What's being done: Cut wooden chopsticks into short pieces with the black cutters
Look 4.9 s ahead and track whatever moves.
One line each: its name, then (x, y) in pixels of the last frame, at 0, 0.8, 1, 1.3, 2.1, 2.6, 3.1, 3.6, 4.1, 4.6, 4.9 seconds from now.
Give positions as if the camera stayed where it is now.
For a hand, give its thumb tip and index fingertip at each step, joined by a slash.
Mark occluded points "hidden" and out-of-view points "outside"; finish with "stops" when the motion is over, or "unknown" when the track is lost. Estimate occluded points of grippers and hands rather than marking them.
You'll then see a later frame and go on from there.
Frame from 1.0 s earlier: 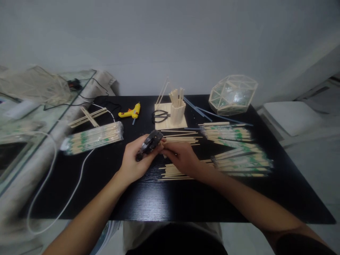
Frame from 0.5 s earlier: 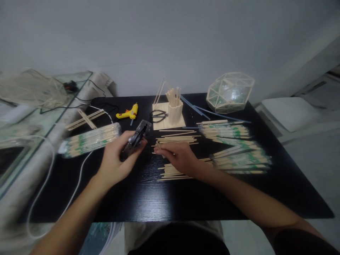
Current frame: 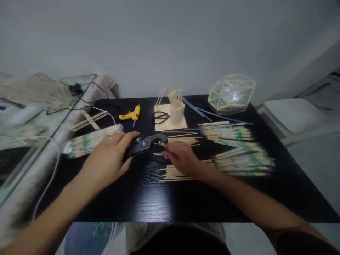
black cutters: (144, 145) (148, 146) (148, 146) (148, 147) (148, 147) (150, 146) (137, 128) (143, 128) (144, 134) (145, 131) (145, 128)
left hand: (130, 154)/(137, 135) (128, 152)/(135, 144) (130, 152)/(137, 142) (131, 155)/(136, 147) (128, 155)/(134, 148) (130, 156)/(136, 146) (159, 146)/(152, 141) (163, 144)/(156, 140) (156, 148)/(152, 139) (161, 147)/(156, 143) (162, 145)/(158, 141)

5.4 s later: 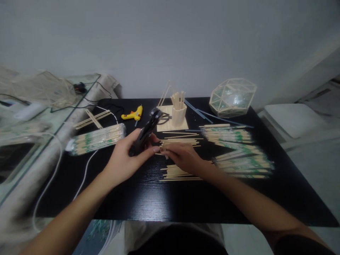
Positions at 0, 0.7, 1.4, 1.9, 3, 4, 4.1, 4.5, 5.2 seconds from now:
black cutters: (146, 132) (150, 144) (151, 145) (151, 144) (152, 131) (160, 142) (160, 143) (161, 143) (162, 145)
wooden chopstick: (164, 148) (167, 144) (166, 144) (167, 143) (188, 146) (180, 146) (179, 147) stops
shortened wooden chopstick: (166, 150) hidden hidden hidden (179, 150) hidden hidden hidden hidden
left hand: (157, 147)/(154, 140) (133, 151)/(143, 137) (129, 150)/(137, 145) (128, 150)/(136, 145) (152, 138)/(155, 147) (159, 147)/(157, 148) (160, 148)/(157, 148) (160, 149)/(158, 150) (160, 151)/(158, 151)
right hand: (163, 152)/(159, 153) (164, 151)/(160, 149) (163, 151)/(163, 152) (164, 150)/(162, 151) (179, 152)/(179, 152) (170, 140)/(169, 144) (171, 140)/(170, 146) (170, 139)/(174, 151) (169, 141)/(173, 152)

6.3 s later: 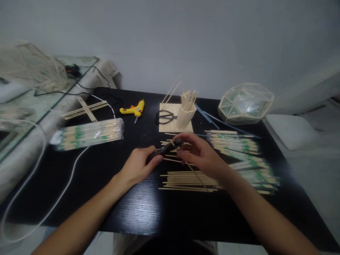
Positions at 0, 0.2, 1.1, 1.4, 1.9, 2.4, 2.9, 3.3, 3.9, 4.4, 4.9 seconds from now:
black cutters: (164, 150) (165, 154) (165, 155) (165, 154) (166, 162) (165, 163) (164, 164) (164, 166) (167, 162) (158, 149) (163, 151)
wooden chopstick: (190, 167) (194, 176) (193, 175) (191, 171) (194, 180) (196, 189) (195, 188) (192, 187) (192, 184) (189, 166) (186, 161)
left hand: (161, 155)/(153, 163) (164, 158)/(158, 166) (164, 159)/(158, 164) (164, 159)/(159, 161) (165, 169)/(166, 159) (158, 167)/(166, 161) (157, 164)/(165, 156) (150, 165)/(169, 150) (156, 163)/(162, 157) (161, 153)/(156, 158) (161, 157)/(160, 152)
right hand: (176, 152)/(174, 141) (178, 156)/(174, 145) (176, 157)/(172, 149) (180, 158)/(172, 147) (178, 158)/(183, 164) (173, 162)/(183, 167) (169, 170)/(181, 171) (164, 181)/(180, 179) (184, 142)/(164, 156) (174, 148)/(175, 148) (171, 151)/(181, 154)

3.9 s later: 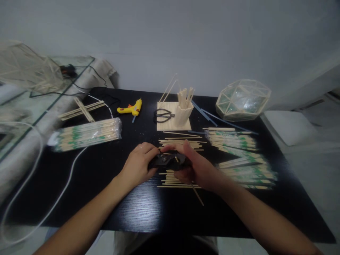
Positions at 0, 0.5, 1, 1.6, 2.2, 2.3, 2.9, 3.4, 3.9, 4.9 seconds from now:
black cutters: (166, 160) (156, 148) (161, 150) (160, 150) stops
wooden chopstick: (189, 181) (186, 163) (184, 158) (182, 158) (182, 159) (182, 159) (181, 160) stops
left hand: (154, 161)/(161, 155) (159, 152)/(155, 157) (159, 155)/(158, 151) (159, 156)/(159, 151) (160, 156)/(159, 151) (159, 156)/(159, 151) (159, 156)/(159, 151) (158, 157)/(158, 154) (159, 156)/(157, 155) (156, 158)/(153, 161)
right hand: (181, 139)/(162, 155) (171, 146)/(172, 146) (168, 149)/(178, 152) (169, 150)/(175, 153) (169, 150)/(175, 153) (169, 150)/(175, 153) (170, 150)/(174, 154) (170, 152)/(174, 156) (170, 151)/(174, 153) (171, 152)/(177, 158)

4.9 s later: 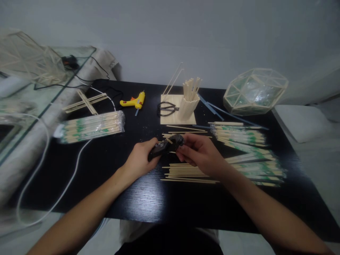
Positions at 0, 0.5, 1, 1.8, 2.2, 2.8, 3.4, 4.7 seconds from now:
black cutters: (163, 146) (163, 144) (165, 151) (165, 151) (164, 149) (154, 131) (155, 134) (147, 129)
wooden chopstick: (186, 156) (188, 157) (201, 186) (200, 186) (201, 183) (189, 172) (181, 178) (179, 171)
left hand: (159, 152)/(156, 154) (162, 150)/(158, 154) (169, 159)/(161, 164) (170, 158)/(160, 166) (168, 156)/(158, 163) (161, 142)/(157, 151) (171, 150)/(166, 153) (164, 143)/(163, 147)
right hand: (175, 146)/(181, 152) (175, 148)/(177, 142) (180, 163)/(172, 144) (179, 163)/(171, 142) (181, 161)/(172, 137) (175, 156)/(169, 134) (166, 164)/(163, 142) (256, 99)/(265, 95)

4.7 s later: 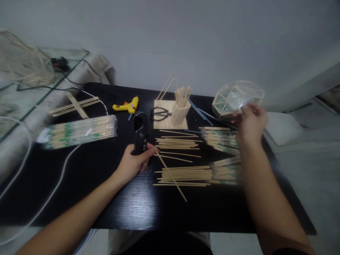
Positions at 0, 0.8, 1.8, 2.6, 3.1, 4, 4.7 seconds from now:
black cutters: (140, 134) (146, 138) (156, 144) (156, 144) (156, 144) (143, 132) (134, 130)
wooden chopstick: (171, 175) (175, 158) (181, 154) (182, 154) (181, 154) (186, 146) (182, 151)
left hand: (157, 148)/(156, 152) (151, 145)/(150, 143) (148, 152)/(148, 147) (148, 152)/(148, 147) (147, 152)/(147, 150) (153, 142)/(148, 149) (150, 139)/(146, 142)
right hand: (240, 108)/(247, 105) (164, 148)/(162, 143) (169, 144)/(164, 146) (168, 145)/(163, 147) (168, 145)/(163, 148) (175, 141)/(169, 131) (169, 150)/(167, 153)

